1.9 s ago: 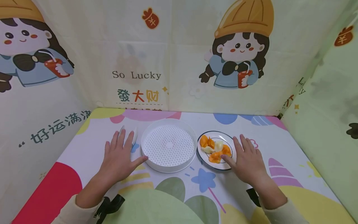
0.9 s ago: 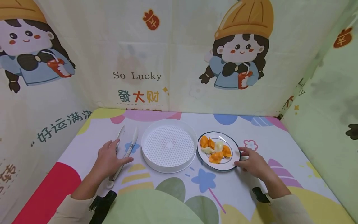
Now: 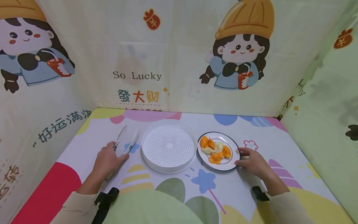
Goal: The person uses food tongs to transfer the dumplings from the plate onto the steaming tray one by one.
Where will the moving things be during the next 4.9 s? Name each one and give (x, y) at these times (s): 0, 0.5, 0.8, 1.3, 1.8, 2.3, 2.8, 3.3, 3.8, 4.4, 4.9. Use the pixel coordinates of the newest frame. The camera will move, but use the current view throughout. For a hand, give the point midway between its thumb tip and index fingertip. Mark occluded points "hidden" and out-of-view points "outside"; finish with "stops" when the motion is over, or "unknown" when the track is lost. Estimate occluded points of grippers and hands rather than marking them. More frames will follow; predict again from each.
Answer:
white food tongs: (120, 149) (121, 143) (127, 140) (155, 146) (180, 146) (187, 148) (189, 148) (190, 148) (180, 143) (153, 138) (143, 137)
white dumpling: (208, 151) (208, 151) (208, 151) (208, 151) (208, 151) (208, 151) (208, 151) (209, 150) (203, 144) (177, 137) (164, 135)
left hand: (117, 151) (115, 145) (121, 142) (151, 146) (175, 147) (185, 149) (188, 150) (189, 150) (178, 142) (150, 137) (141, 136)

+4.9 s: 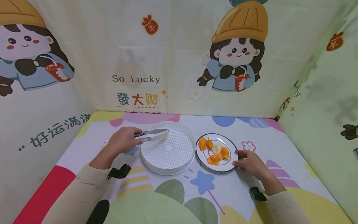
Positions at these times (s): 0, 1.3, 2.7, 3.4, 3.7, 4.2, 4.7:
white food tongs: (143, 137) (153, 135) (187, 143) stops
left hand: (140, 138) (151, 137) (188, 147) stops

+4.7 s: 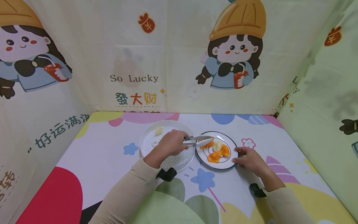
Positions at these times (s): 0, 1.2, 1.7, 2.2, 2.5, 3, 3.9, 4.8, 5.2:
white food tongs: (188, 142) (185, 137) (163, 131) (148, 133) (147, 135) (145, 135) (165, 137) (185, 144) (190, 148)
orange dumpling: (210, 143) (209, 136) (188, 128) (171, 130) (168, 133) stops
left hand: (189, 145) (185, 140) (163, 133) (147, 134) (145, 136) (143, 136) (165, 139) (185, 148) (189, 152)

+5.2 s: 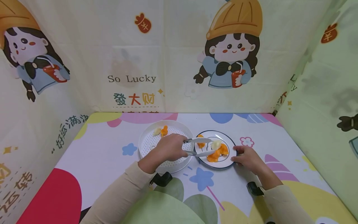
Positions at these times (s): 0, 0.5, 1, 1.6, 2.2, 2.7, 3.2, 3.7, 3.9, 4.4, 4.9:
white food tongs: (188, 147) (189, 152) (189, 152) (179, 144) (156, 136) (151, 135) (151, 136) (151, 135) (151, 134) (164, 137) (179, 141)
orange dumpling: (213, 157) (213, 157) (213, 156) (209, 143) (184, 130) (176, 129) stops
left hand: (187, 151) (190, 155) (189, 155) (179, 145) (155, 137) (150, 137) (150, 138) (150, 137) (150, 137) (164, 138) (180, 145)

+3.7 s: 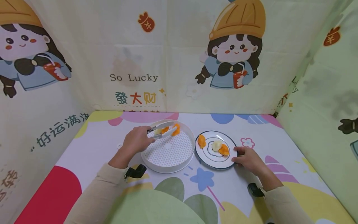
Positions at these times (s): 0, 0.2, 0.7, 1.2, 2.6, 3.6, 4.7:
white food tongs: (153, 134) (153, 133) (166, 136) (180, 140) (197, 148) (180, 139) (161, 137)
white dumpling: (216, 146) (216, 146) (216, 146) (216, 146) (217, 145) (204, 134) (181, 131)
left hand: (151, 136) (152, 136) (166, 138) (181, 144) (196, 152) (179, 143) (159, 140)

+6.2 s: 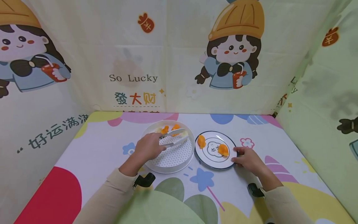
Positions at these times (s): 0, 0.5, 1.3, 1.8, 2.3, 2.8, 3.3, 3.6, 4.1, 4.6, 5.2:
white food tongs: (165, 141) (160, 139) (160, 135) (171, 141) (190, 146) (197, 149) (201, 151) (202, 152) (203, 151) (202, 149) (204, 152)
left hand: (163, 144) (161, 141) (160, 138) (172, 143) (190, 150) (198, 152) (201, 154) stops

